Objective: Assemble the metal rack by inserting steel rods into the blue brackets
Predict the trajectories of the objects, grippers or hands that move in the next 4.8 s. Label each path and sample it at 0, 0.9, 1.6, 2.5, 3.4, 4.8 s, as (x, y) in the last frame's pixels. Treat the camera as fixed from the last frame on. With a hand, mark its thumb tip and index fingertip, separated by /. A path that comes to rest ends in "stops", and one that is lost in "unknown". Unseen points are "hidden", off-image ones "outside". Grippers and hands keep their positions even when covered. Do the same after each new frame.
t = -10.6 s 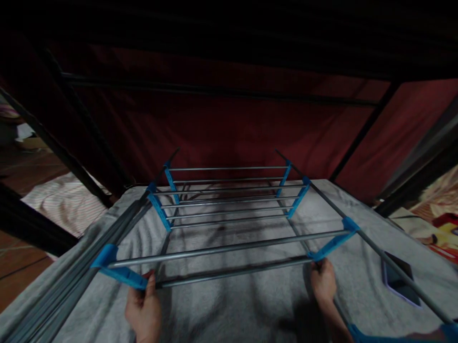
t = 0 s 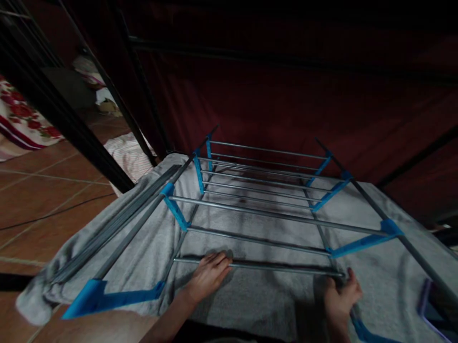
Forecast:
steel rod: (258, 266) (266, 260) (266, 252) stops
left hand: (228, 268)/(232, 265) (185, 250)/(181, 239) (185, 224)/(182, 218) stops
right hand: (327, 278)/(342, 266) (288, 276)/(283, 265) (286, 266)/(282, 257) (285, 262)/(280, 253) (285, 264)/(279, 254) (285, 260)/(278, 250)

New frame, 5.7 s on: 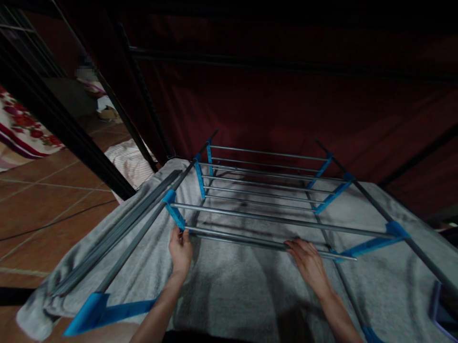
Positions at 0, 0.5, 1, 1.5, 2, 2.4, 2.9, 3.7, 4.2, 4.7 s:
steel rod: (266, 243) (251, 239) (249, 238) (254, 239) (259, 239) (259, 239) (260, 239) (263, 239) (265, 238) (264, 233)
metal rack with blue brackets: (258, 212) (259, 204) (259, 204) (259, 204) (259, 204) (264, 201) (264, 201) (266, 201) stops
right hand: (289, 250)/(283, 244) (287, 246)/(281, 241) (282, 248)/(279, 240) (285, 249)/(280, 239) (340, 273)/(344, 263) (336, 265)/(343, 253) (333, 262)/(338, 250) (335, 256)/(337, 250) (342, 255)/(342, 248) (344, 249)/(339, 242)

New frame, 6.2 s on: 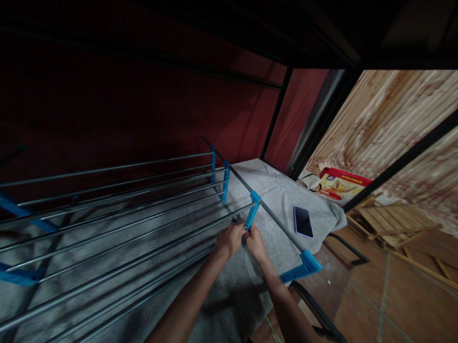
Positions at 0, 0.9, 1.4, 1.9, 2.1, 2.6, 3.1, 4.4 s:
steel rod: (179, 268) (161, 284) (97, 333) outside stops
metal rack with blue brackets: (173, 224) (158, 233) (155, 238) (154, 236) (154, 236) (158, 238) (163, 237) (164, 236)
left hand: (244, 231)/(246, 225) (245, 233)/(245, 229) (193, 286)/(202, 266) outside outside outside outside outside
right hand: (246, 232)/(243, 229) (245, 234)/(243, 231) (244, 234)/(245, 228) (248, 245)/(251, 237) (218, 275)/(211, 268) (204, 269)/(199, 266) (208, 268)/(203, 265) (197, 274)/(199, 272)

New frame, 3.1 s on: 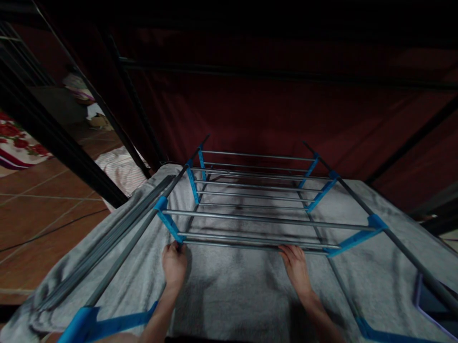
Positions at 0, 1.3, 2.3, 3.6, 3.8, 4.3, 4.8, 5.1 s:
right hand: (282, 254)/(277, 249) (270, 252)/(270, 252) stops

